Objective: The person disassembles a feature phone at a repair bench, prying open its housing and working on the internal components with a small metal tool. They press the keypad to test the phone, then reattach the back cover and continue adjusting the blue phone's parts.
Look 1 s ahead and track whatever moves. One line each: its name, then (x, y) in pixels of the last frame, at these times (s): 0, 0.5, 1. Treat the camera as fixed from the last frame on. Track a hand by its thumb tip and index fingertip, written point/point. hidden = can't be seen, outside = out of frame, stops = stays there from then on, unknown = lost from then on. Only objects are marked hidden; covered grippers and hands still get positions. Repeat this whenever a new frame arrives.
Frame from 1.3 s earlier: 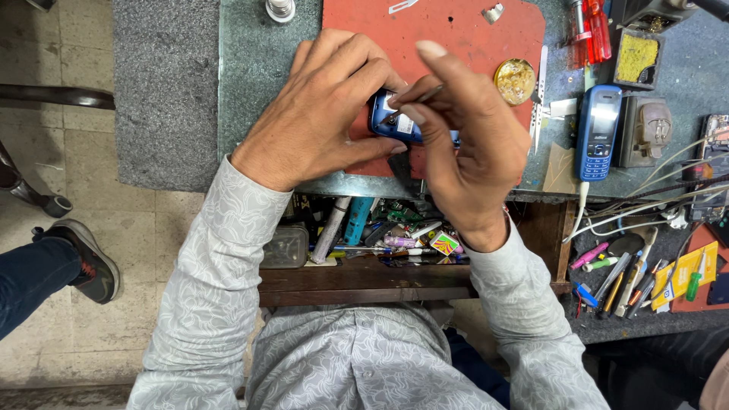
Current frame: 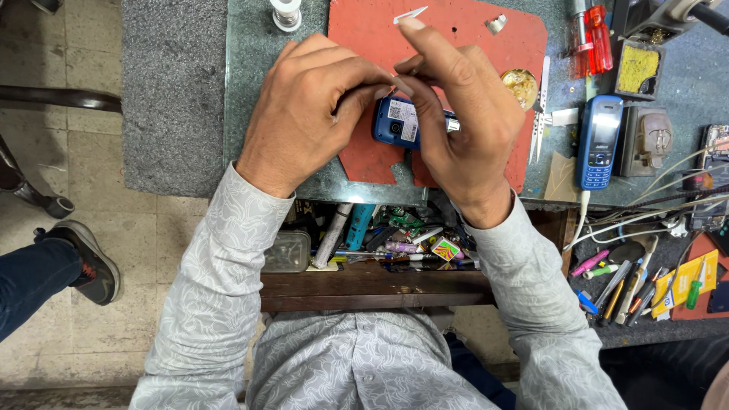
left hand: (378, 87)/(380, 79) (373, 92)/(379, 83) (383, 78)/(364, 88)
right hand: (407, 76)/(414, 27) (411, 78)/(412, 34) (423, 85)/(424, 45)

